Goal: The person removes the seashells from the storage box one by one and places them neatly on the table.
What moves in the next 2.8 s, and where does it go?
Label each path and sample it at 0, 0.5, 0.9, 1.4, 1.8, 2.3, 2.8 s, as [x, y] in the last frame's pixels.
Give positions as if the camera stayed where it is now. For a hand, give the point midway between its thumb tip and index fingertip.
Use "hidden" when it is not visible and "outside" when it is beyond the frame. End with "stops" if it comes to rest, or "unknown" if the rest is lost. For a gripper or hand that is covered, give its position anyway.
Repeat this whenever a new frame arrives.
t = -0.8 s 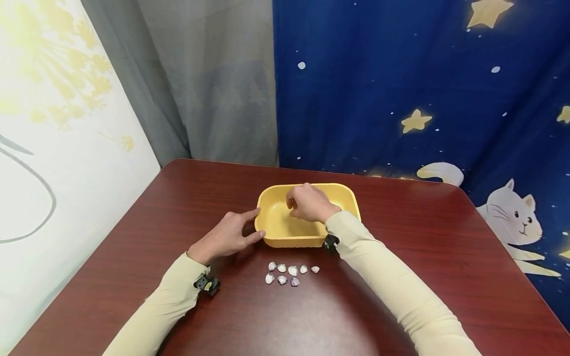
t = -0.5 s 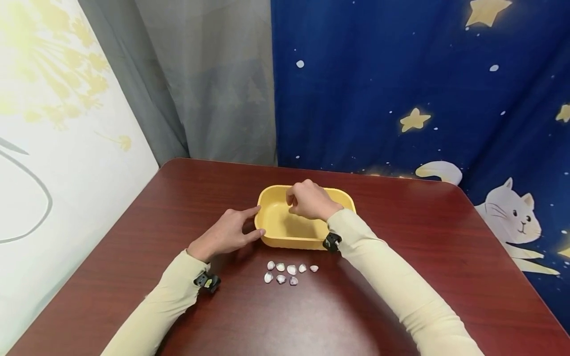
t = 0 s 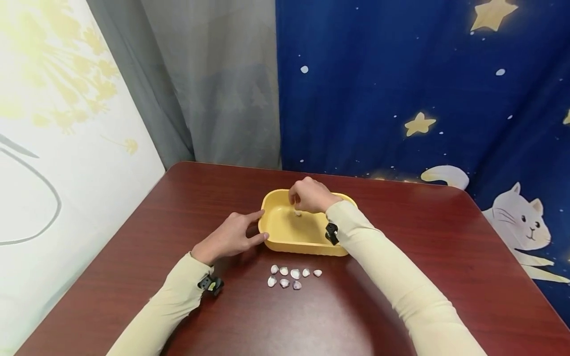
small pale seashell: [298, 215] [295, 214] [295, 213] [294, 213] [294, 207] [304, 225] [311, 263]
right hand: [290, 206] [292, 214] [294, 214] [293, 214] [292, 210] [298, 228] [304, 265]

